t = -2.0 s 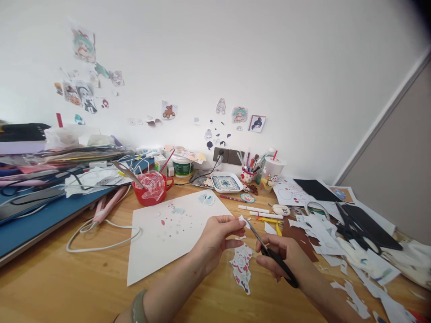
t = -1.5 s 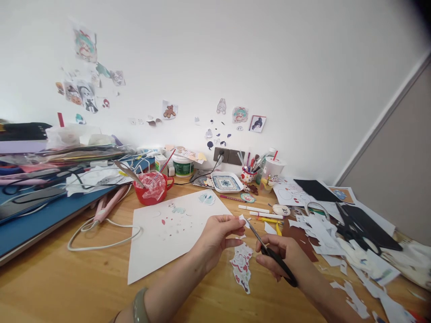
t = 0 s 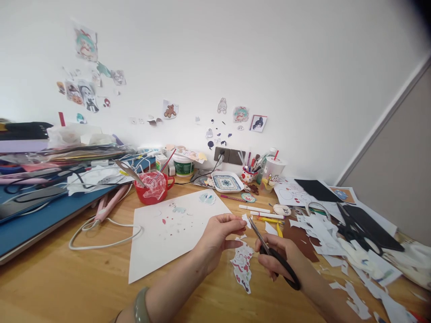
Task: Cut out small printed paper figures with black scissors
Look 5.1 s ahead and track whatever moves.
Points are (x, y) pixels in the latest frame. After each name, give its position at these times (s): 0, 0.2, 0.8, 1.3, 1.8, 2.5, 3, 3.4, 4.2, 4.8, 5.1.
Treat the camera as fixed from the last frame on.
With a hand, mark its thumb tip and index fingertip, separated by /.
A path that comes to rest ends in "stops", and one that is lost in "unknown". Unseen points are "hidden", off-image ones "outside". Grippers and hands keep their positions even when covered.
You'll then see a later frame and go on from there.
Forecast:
tiny white paper figure: (245, 219) (245, 219) (248, 223) (247, 223) (247, 222) (248, 222) (248, 223) (248, 223) (248, 223) (254, 217) (251, 218)
left hand: (246, 222)/(243, 223) (247, 223)/(244, 225) (249, 225)/(244, 229) (249, 226)/(245, 229) (249, 225)/(245, 228) (248, 224)/(245, 225) (248, 224)/(246, 226) (247, 223)/(245, 225) (247, 223)/(246, 225) (232, 211)/(247, 218) (244, 221)/(246, 220)

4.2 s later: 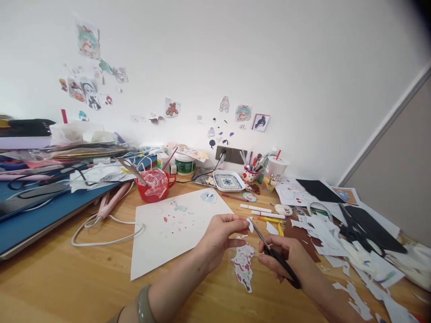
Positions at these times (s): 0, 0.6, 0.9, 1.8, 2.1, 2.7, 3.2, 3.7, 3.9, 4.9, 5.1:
left hand: (249, 222)/(248, 224) (233, 210)/(249, 217) (246, 221)/(248, 219) (250, 225)/(247, 225) (250, 223)/(247, 223) (251, 227)/(248, 224) (252, 230)/(248, 229) (252, 231)/(249, 230) (253, 231)/(250, 230) (250, 228)/(248, 228) (250, 228)/(248, 228)
right hand: (256, 253)/(260, 255) (257, 248)/(263, 245) (253, 250)/(259, 248) (254, 252)/(257, 253) (253, 253)/(257, 254) (252, 255)/(256, 254) (252, 254)/(255, 253) (252, 253)/(256, 254) (252, 254)/(257, 255) stops

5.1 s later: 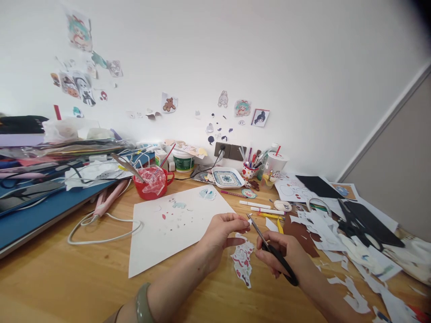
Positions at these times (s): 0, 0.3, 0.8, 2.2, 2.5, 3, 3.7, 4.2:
left hand: (250, 225)/(247, 225) (248, 223)/(247, 223) (252, 224)/(248, 225) (253, 226)/(250, 227) (253, 225)/(249, 227) (251, 224)/(248, 224) (249, 220)/(246, 220) (246, 218)/(243, 218)

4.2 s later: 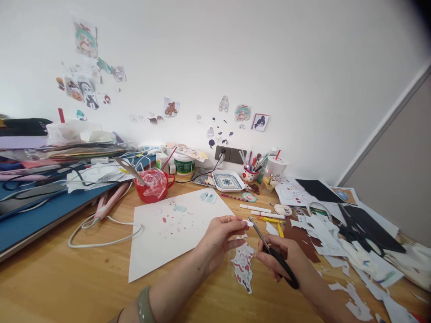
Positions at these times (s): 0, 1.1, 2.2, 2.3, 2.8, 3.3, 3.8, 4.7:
black-handled scissors: (271, 250) (270, 249) (279, 240) (280, 241) (274, 258) stops
tiny white paper figure: (248, 223) (246, 222) (257, 235) (257, 234) (250, 227) stops
left hand: (247, 223)/(243, 222) (244, 220)/(242, 221) (260, 239)/(256, 238) (259, 236)/(255, 237) (256, 228)/(248, 229) stops
right hand: (254, 255)/(261, 256) (253, 253)/(261, 255) (259, 239)/(266, 228) (262, 241)/(265, 231) (255, 264)/(252, 254) (255, 265)/(253, 258) (255, 261)/(253, 256) (255, 261)/(254, 258)

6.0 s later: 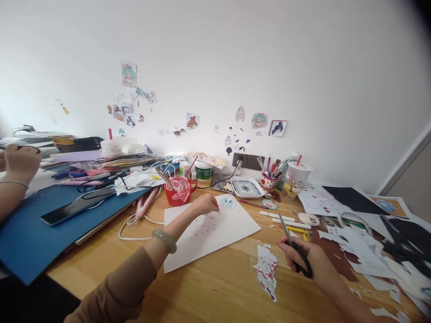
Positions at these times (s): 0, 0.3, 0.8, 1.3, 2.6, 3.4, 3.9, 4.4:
black-handled scissors: (293, 245) (291, 245) (299, 243) (297, 240) (321, 233) (310, 240) (325, 236) (342, 241)
paper scrap printed with red figures: (266, 270) (266, 270) (266, 270) (266, 256) (300, 271) (297, 228) (310, 234) (288, 213)
left hand: (219, 212)/(218, 210) (218, 214)/(215, 211) (229, 207)/(226, 206) (288, 306)/(277, 268) (286, 260)/(283, 250) (287, 233)/(278, 232) (284, 236)/(281, 234) (275, 224)/(273, 224)
right hand: (278, 241)/(279, 248) (276, 244)/(278, 251) (282, 240)/(284, 244) (282, 238)/(282, 238) (305, 230)/(304, 222) (293, 232)/(293, 228) (301, 232)/(303, 222) (313, 233)/(308, 225)

